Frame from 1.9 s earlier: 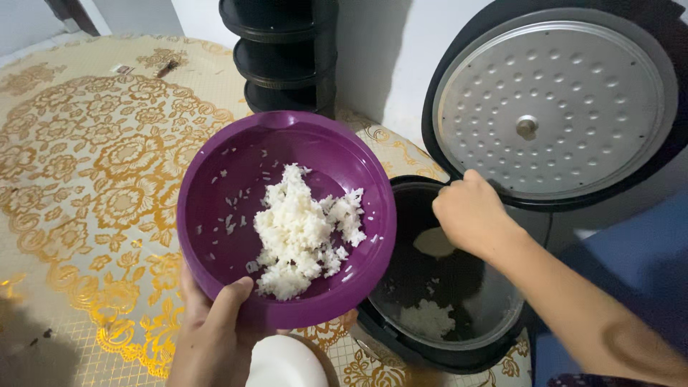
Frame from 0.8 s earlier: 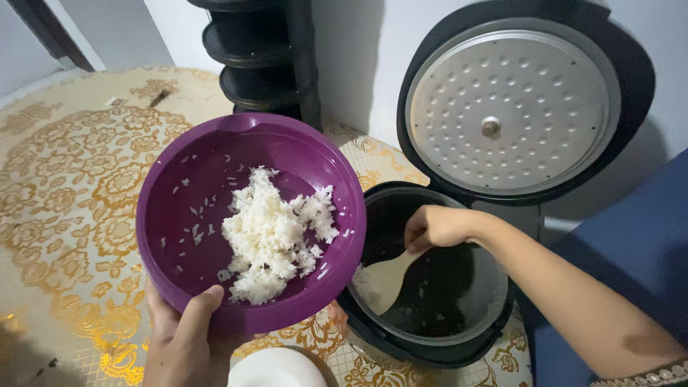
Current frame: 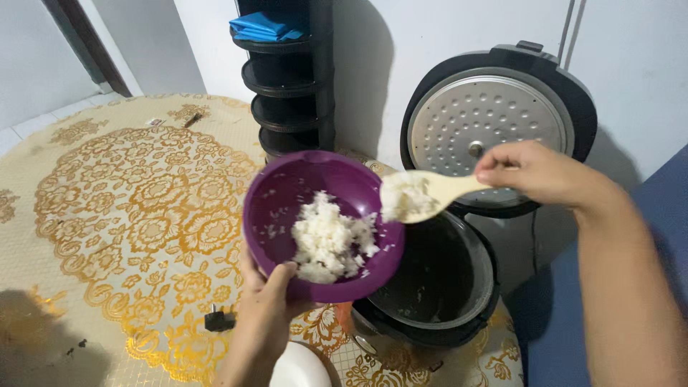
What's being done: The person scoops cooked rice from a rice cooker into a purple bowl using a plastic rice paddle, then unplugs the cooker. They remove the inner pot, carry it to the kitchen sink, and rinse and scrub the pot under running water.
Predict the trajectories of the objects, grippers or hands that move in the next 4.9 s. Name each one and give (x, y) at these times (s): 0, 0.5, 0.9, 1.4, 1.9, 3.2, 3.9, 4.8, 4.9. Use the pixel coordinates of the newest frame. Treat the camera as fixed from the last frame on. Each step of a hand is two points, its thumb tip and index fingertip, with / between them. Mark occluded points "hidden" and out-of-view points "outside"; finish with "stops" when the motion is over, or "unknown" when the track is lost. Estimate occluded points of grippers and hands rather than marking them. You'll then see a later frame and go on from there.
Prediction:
purple plastic bowl: (324, 226) (324, 228) (309, 230) (262, 221) (293, 209) (300, 202) (285, 215) (249, 249) (246, 263)
cream plastic rice paddle: (432, 192) (349, 182) (385, 166) (367, 275) (377, 260) (377, 280) (417, 220) (415, 244) (412, 251)
left hand: (289, 261)/(259, 232) (291, 267)/(264, 241) (278, 271)/(246, 247) (227, 276)/(204, 256) (262, 283)/(253, 260) (269, 278)/(260, 257) (253, 262)/(226, 237) (234, 296)/(206, 272) (234, 308)/(201, 286)
right hand: (479, 179)/(477, 183) (396, 181)/(398, 185) (431, 170)/(430, 165) (395, 264)/(399, 265) (396, 257)/(401, 256) (403, 260)/(400, 261) (454, 206)/(452, 213) (444, 233)/(447, 235) (435, 237)/(437, 242)

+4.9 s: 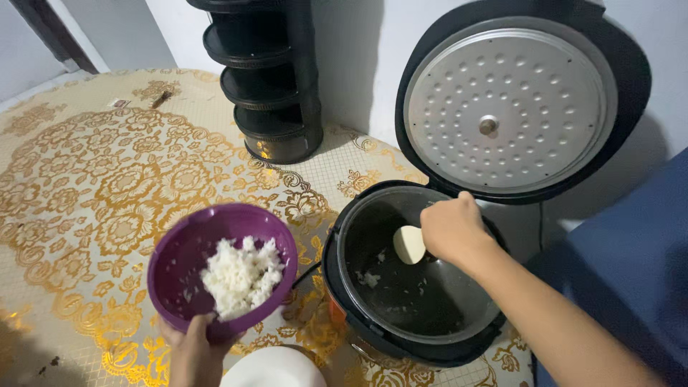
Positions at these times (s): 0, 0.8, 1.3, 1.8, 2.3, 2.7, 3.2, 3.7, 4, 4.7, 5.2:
purple plastic bowl: (222, 270) (257, 262) stops
cream plastic rice paddle: (412, 244) (382, 285) (397, 278) (360, 217) (238, 273) (385, 217) (387, 242) (427, 249) (419, 291) (399, 250) (245, 246)
left hand: (216, 316)/(177, 295) (239, 306)/(224, 296) (223, 311)/(191, 308) outside/(221, 367) (232, 329)/(223, 304) (277, 312)/(255, 278) (292, 315)/(266, 281) (292, 314)/(266, 280) (292, 312)/(264, 279) (277, 314)/(242, 282) (240, 323)/(200, 294)
right hand: (437, 229)/(439, 232) (408, 269)/(404, 266) (437, 254)/(432, 260) (411, 225)/(404, 227) (281, 290)/(282, 279) (451, 237)/(433, 224) (412, 239)/(414, 239) (437, 235)/(442, 236) (439, 262)/(436, 267) (442, 229)/(431, 232) (291, 261)/(289, 253)

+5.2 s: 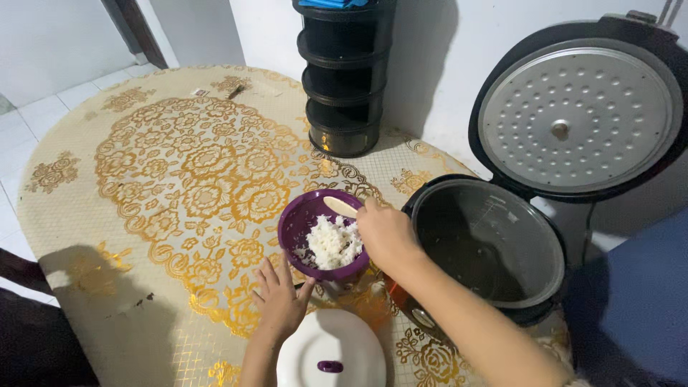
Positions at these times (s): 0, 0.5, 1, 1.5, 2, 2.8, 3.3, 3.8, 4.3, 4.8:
cream plastic rice paddle: (343, 207) (346, 230) hidden hidden hidden (344, 239) (344, 239) (344, 239) (349, 245) (308, 238)
dark rice cooker inner pot: (487, 244) (487, 244) (487, 244) (476, 240) (479, 234) (468, 199) (225, 314) (168, 366) stops
left hand: (313, 281)/(281, 253) (315, 288)/(286, 260) (379, 238)/(364, 208) (417, 187)/(412, 191) (414, 176)/(407, 189) (337, 119)/(350, 133) (71, 317)/(105, 302) outside/(41, 384) outside outside/(19, 383)
right hand: (372, 228)/(370, 222) (354, 257)/(355, 251) (494, 258)/(502, 235) (558, 289)/(555, 284) (564, 279)/(563, 272) (599, 229)/(591, 213) (333, 286)/(332, 271) (262, 318)/(258, 308) (351, 262)/(371, 257) (318, 254)/(322, 245)

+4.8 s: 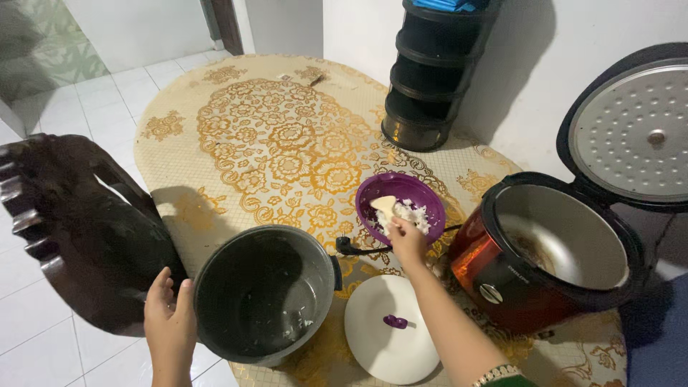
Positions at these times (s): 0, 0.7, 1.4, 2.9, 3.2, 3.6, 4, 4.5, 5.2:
dark rice cooker inner pot: (263, 295) (263, 295) (263, 295) (282, 308) (266, 338) outside hidden hidden hidden
white lid with purple knob: (394, 327) (405, 306) (405, 209) (383, 227) (383, 227) (383, 227) hidden hidden hidden
left hand: (188, 281)/(165, 273) (184, 275)/(162, 269) (185, 295)/(165, 285) (188, 320)/(197, 310) outside/(157, 379) outside unknown
right hand: (391, 227)/(393, 220) (401, 299)/(399, 292) (400, 199)/(406, 197) (357, 275)/(349, 267) (344, 274)/(333, 267) (172, 383)/(158, 381) outside unknown

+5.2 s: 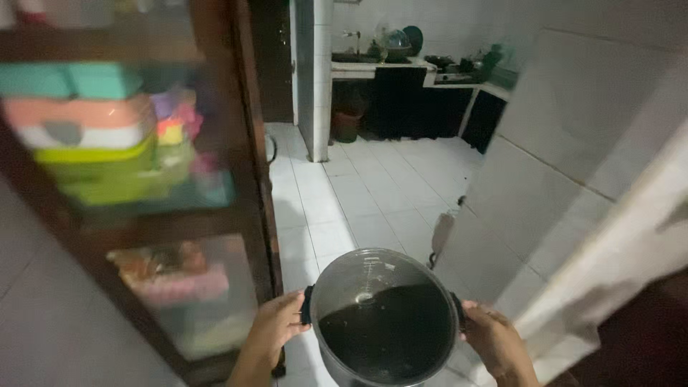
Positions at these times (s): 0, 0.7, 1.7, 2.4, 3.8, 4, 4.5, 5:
dark rice cooker inner pot: (384, 317) (371, 156) (369, 83) (371, 53) (358, 16) (357, 17) (356, 21) (356, 30)
left hand: (298, 295)/(304, 298) (326, 155)/(329, 163) (338, 82)/(338, 92) (348, 58)/(346, 68) (340, 22)/(340, 29) (340, 23)/(340, 29) (341, 31)/(339, 39) (340, 45)/(338, 54)
right hand: (470, 305)/(457, 309) (414, 154)/(409, 161) (393, 104)/(393, 104) (392, 65)/(389, 71) (372, 24)/(371, 27) (371, 25)/(371, 28) (368, 37)/(367, 39) (365, 52)/(365, 54)

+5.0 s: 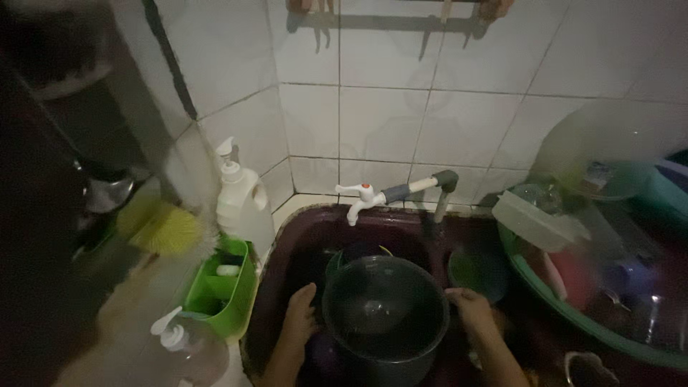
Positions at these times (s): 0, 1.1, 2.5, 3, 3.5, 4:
dark rice cooker inner pot: (385, 313) (358, 289) (341, 212) stops
left hand: (312, 278)/(308, 288) (316, 294)/(305, 266) (358, 227)/(364, 225) (336, 223)/(341, 222) (363, 223)/(364, 225) (356, 235)/(357, 239)
right hand: (451, 291)/(445, 293) (429, 304)/(426, 313) (330, 236)/(337, 229) (344, 226)/(339, 232) (375, 220)/(365, 224) (344, 196)/(338, 194)

